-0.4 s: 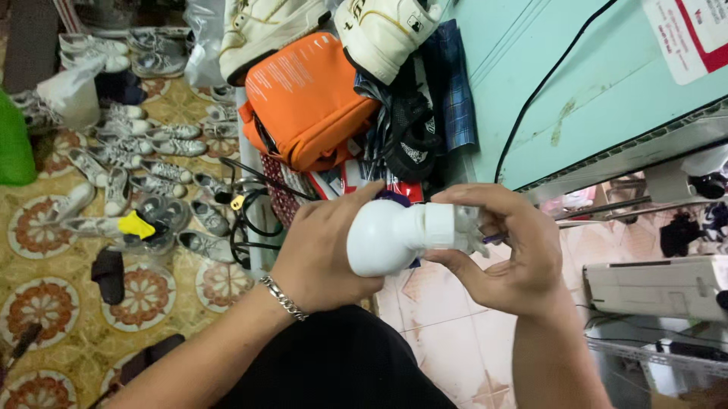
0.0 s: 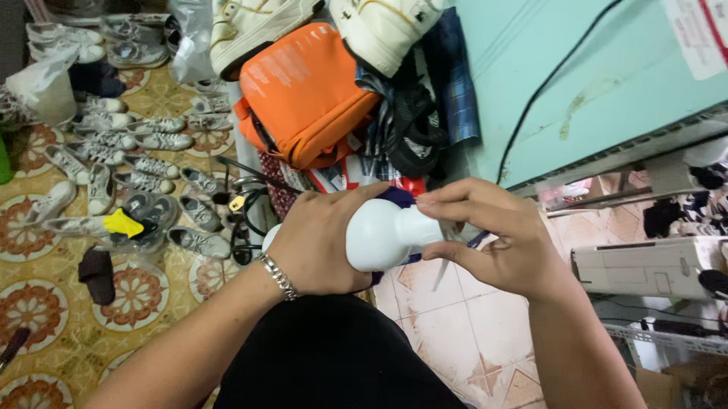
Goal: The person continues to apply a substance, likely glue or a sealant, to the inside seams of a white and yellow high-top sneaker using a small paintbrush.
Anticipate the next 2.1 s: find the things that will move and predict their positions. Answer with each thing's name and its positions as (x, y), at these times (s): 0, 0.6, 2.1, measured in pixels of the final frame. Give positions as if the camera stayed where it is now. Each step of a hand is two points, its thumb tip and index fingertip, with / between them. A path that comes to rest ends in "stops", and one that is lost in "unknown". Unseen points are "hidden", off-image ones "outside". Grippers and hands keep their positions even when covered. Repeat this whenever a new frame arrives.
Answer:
white plastic bottle: (358, 239) (341, 240) (481, 212)
white bottle cap: (427, 225) (430, 240) (486, 191)
small blue paintbrush: (475, 240) (467, 270) outside
left hand: (372, 279)/(391, 188) (362, 276)/(389, 191) (444, 247)/(444, 176)
right hand: (426, 259)/(425, 212) (414, 251)/(422, 216) outside

